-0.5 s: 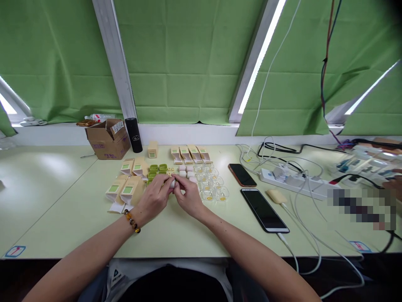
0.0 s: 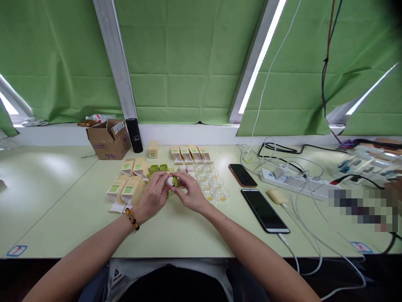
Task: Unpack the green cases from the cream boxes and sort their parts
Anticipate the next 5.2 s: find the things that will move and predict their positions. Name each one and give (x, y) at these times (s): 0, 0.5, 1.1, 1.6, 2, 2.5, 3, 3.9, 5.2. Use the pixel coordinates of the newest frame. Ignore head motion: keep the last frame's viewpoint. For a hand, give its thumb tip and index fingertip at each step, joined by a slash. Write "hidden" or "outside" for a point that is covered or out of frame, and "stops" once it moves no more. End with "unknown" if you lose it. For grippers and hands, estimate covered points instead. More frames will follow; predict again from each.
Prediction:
white egg-shaped sponge: (170, 181) (156, 167) (156, 166) (182, 188) (186, 191) (186, 190) hidden hidden hidden
green case lid: (175, 181) (176, 177) (184, 171) (199, 163) (195, 167) (192, 168) (181, 177) (179, 186) (178, 185)
small gold ring: hidden hidden hidden hidden hidden hidden (173, 178) (171, 186) (171, 185)
left hand: (166, 185)/(173, 174) (152, 167)/(154, 162) (154, 165)/(155, 160) (183, 190)/(183, 187) (187, 194)/(186, 190) (186, 191)/(187, 185) (168, 181)/(170, 179) (173, 186)/(172, 188) (171, 185)/(173, 185)
right hand: (170, 187)/(168, 175) (176, 181)/(176, 172) (184, 174)/(186, 165) (199, 166)/(201, 158) (195, 170)/(197, 161) (193, 172)/(194, 164) (185, 177)/(183, 170) (176, 191)/(177, 178) (175, 192)/(176, 178)

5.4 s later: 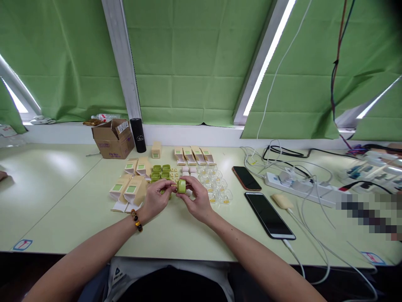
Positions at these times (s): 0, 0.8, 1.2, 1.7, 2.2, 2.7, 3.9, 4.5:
green case lid: (182, 186) (183, 186) (181, 184) (179, 188) (180, 189) (179, 187) (162, 170) (160, 169)
left hand: (174, 186)/(176, 187) (176, 188)/(176, 172) (181, 190)/(181, 176) (177, 190)/(182, 181) (174, 191)/(182, 183) (174, 190)/(179, 181) (158, 165)/(160, 172) (155, 165)/(159, 171)
right hand: (178, 192)/(179, 179) (184, 191)/(178, 177) (187, 191)/(183, 177) (185, 191)/(178, 185) (186, 187)/(180, 189) (187, 189)/(179, 190) (184, 184)/(181, 187) (178, 184)/(176, 186)

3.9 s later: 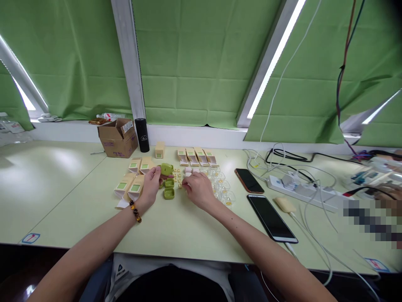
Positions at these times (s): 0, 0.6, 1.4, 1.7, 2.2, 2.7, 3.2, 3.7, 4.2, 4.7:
green case lid: (166, 169) (164, 169) (164, 167) (161, 161) (156, 191) stops
left hand: (162, 165)/(164, 172) (160, 164)/(163, 171) (160, 165)/(162, 170) (162, 164)/(160, 167) (149, 195)/(153, 201) (154, 196)/(156, 201) (154, 195)/(155, 200) (151, 187)/(153, 189) (160, 156)/(161, 148) (167, 158)/(162, 151)
right hand: (187, 184)/(184, 187) (181, 184)/(178, 186) (185, 186)/(182, 188) (176, 208)/(176, 210) (176, 204)/(174, 206) (177, 204)/(170, 201) (175, 202)/(168, 201) (175, 205)/(172, 207) (169, 221)/(176, 223) (168, 223)/(175, 224)

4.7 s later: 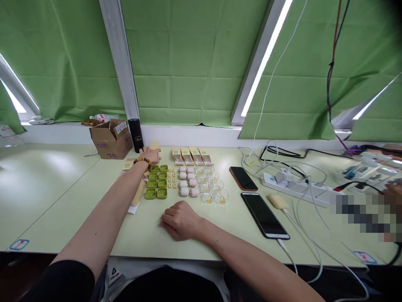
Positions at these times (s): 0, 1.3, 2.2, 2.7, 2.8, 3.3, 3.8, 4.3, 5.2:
cream box with green label: (155, 150) (168, 175) (172, 183) (175, 185) (174, 185) (174, 185) (174, 183) (173, 182) (168, 181)
left hand: (162, 158)/(158, 151) (160, 170)/(165, 162) (172, 187)/(172, 174) (169, 193)/(173, 181) (168, 192)/(175, 182) (167, 191)/(174, 181) (167, 191)/(172, 181) (167, 190)/(171, 181) (163, 188)/(168, 170)
right hand: (162, 224)/(169, 225) (176, 192)/(185, 175) (177, 198)/(179, 177) (178, 196)/(182, 177) (179, 196)/(181, 176) (181, 196)/(181, 177) (192, 184)/(191, 171) (198, 181)/(184, 180) (178, 198)/(175, 198)

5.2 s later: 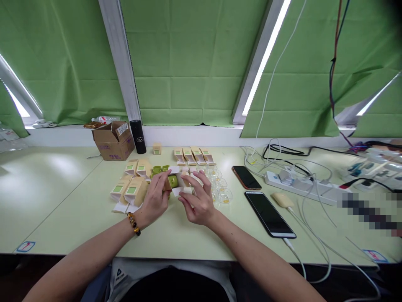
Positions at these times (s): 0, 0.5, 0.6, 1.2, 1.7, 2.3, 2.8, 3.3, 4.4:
cream box with green label: (172, 181) (172, 184) (172, 184) (172, 183) (166, 177) (170, 179) (170, 180) (167, 178) (159, 169)
green-lidded clear case: (173, 181) hidden hidden hidden (186, 178) (183, 180) (183, 181) (187, 179) (185, 208)
left hand: (166, 188)/(171, 171) (167, 191)/(180, 177) (168, 191)/(182, 178) (166, 188)/(183, 179) (159, 183)/(173, 169) (166, 186)/(181, 176) (165, 187)/(182, 176) (161, 183)/(177, 171) (158, 175)/(156, 160)
right hand: (182, 199)/(178, 198) (189, 185)/(184, 182) (187, 185)/(185, 185) (186, 183)/(185, 186) (191, 176)/(192, 179) (188, 178)/(189, 182) (185, 180)/(186, 184) (193, 175)/(193, 180) (188, 203)/(188, 207)

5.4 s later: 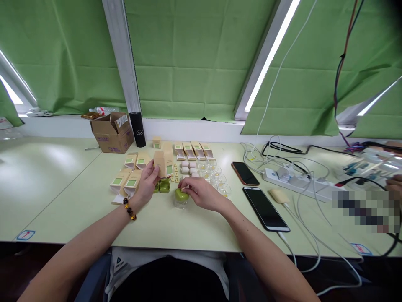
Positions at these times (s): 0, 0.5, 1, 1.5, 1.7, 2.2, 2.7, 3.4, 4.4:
cream box with green label: (163, 164) (164, 163) (164, 162) (174, 170) (177, 171) (172, 160) (172, 164) (176, 162) (177, 164)
left hand: (160, 165)/(162, 158) (158, 165)/(164, 162) (158, 165)/(163, 162) (164, 170)/(170, 163) (165, 170)/(169, 162) (170, 173)/(166, 161) (171, 176)/(166, 164) (171, 179)/(170, 165) (170, 175)/(168, 166)
right hand: (185, 189)/(180, 193) (185, 192)/(185, 195) (185, 196)/(185, 196) (178, 181)/(176, 173) (180, 176)/(177, 172) (175, 163)/(173, 163) (175, 169)/(175, 164) (179, 166)/(180, 164) (180, 167)/(180, 168)

